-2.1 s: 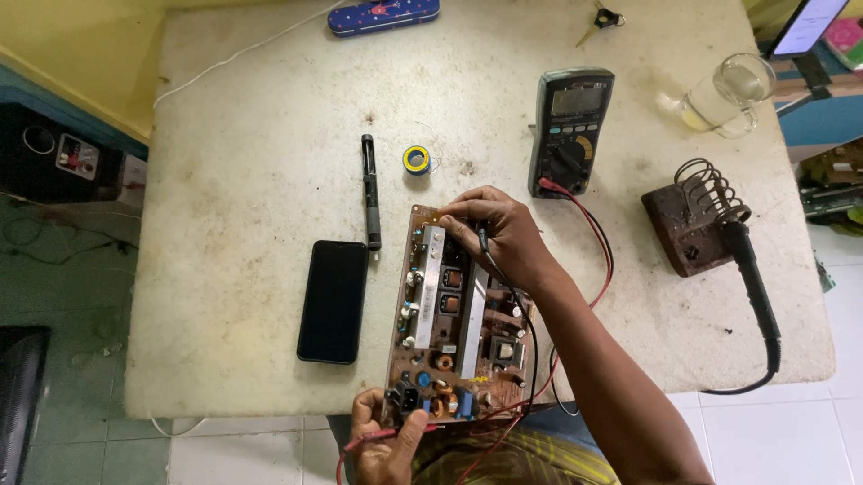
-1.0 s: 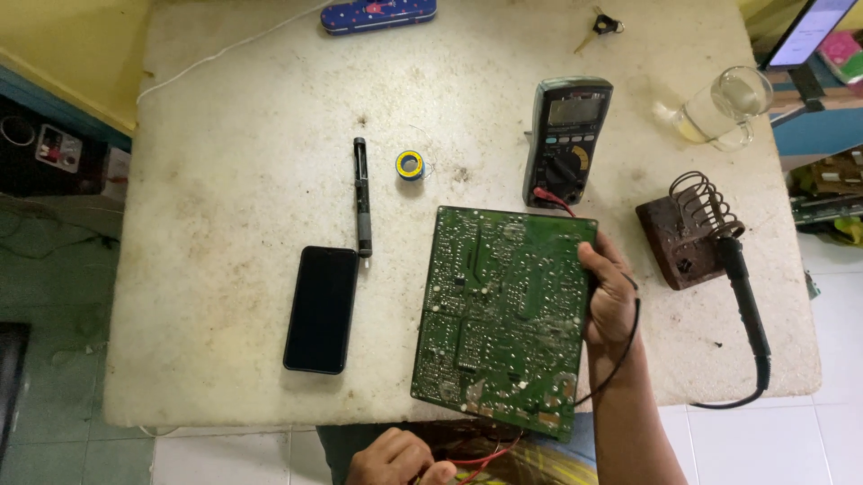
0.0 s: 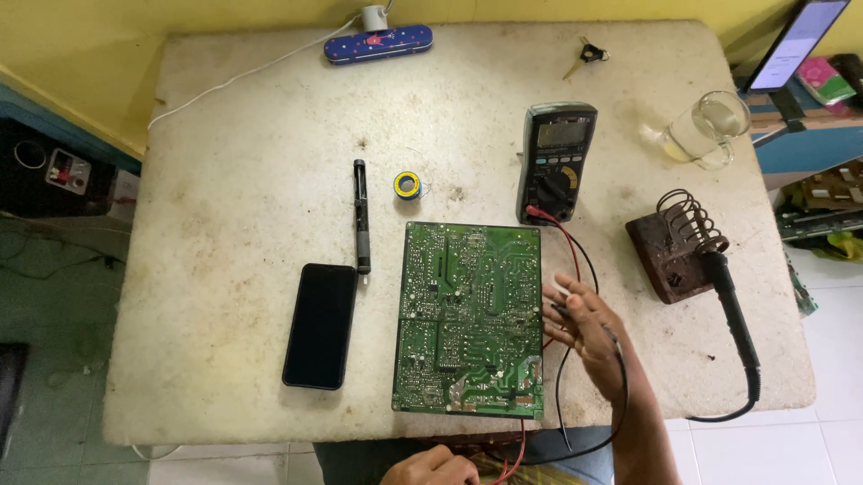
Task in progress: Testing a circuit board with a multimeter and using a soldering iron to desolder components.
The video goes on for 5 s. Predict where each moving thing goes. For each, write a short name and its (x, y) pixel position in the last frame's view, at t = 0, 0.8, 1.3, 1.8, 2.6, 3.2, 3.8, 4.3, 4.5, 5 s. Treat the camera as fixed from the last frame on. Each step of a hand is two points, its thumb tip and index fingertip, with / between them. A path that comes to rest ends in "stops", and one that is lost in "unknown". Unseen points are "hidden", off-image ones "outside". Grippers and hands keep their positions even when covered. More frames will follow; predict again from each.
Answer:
black desoldering pump: (361, 220) (361, 220) (361, 220) (361, 220) (348, 197) (447, 399) (395, 469) (405, 452) (421, 436) (368, 403)
black multimeter probe: (569, 315) (610, 358) (653, 402) stops
left hand: (495, 474)/outside (539, 477)/(549, 456) (428, 394)/(415, 372) (415, 385)/(404, 365) (356, 204)/(336, 165) (433, 399)/(465, 357) (381, 465)/outside (406, 452)/(429, 469) (400, 421)/(436, 442) (359, 394)/(366, 386)
right hand: (573, 300)/(556, 278) outside/(549, 474) (656, 421)/(651, 358) (569, 360)/(559, 377) (599, 394)/(606, 384) (477, 467)/(462, 445) (485, 472)/(466, 456) (467, 468)/(478, 463) (482, 476)/(475, 463) (738, 338)/(734, 342)

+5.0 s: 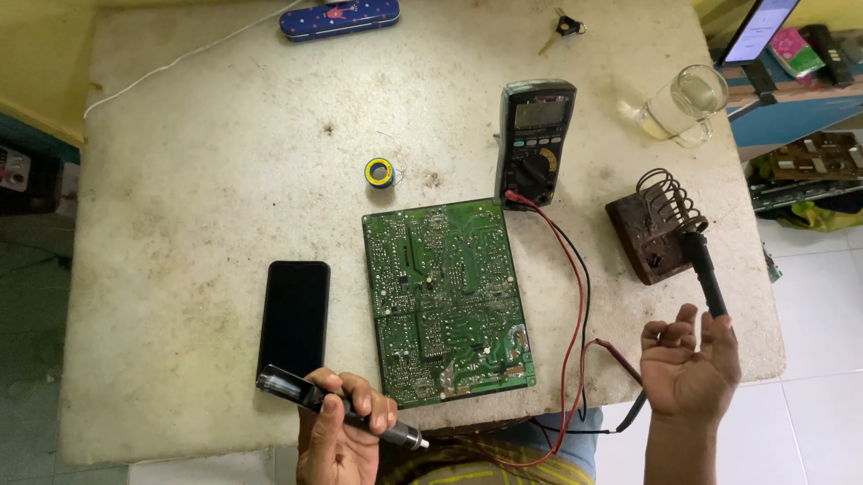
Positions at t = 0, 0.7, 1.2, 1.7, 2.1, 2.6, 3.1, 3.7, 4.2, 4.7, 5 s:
black desoldering pump: (343, 408) (335, 403) (335, 398) (332, 382) (333, 340) (364, 296) (392, 266) (393, 258) (406, 246) (407, 248) (403, 256)
soldering iron: (707, 276) (746, 343) (623, 347) (588, 353) (585, 324) (563, 317) (561, 302) (558, 317) (548, 302) (545, 305) (561, 314)
left hand: (332, 398)/(340, 389) (337, 394)/(347, 385) (354, 392)/(350, 378) (357, 372)/(350, 361) (359, 329)/(351, 320) (389, 282)/(380, 278) (417, 252)/(408, 250) (416, 245)/(409, 244) (428, 230)/(421, 233) (428, 229)/(420, 231) (427, 241)/(417, 242)
right hand: (715, 316)/(710, 319) (798, 400)/(788, 382) (640, 356)/(648, 346) (586, 358)/(600, 345) (590, 322)/(593, 318) (561, 305)/(568, 308) (567, 292)/(557, 290) (555, 305)/(554, 301) (546, 284)/(550, 291) (536, 286)/(541, 293) (557, 304)/(555, 302)

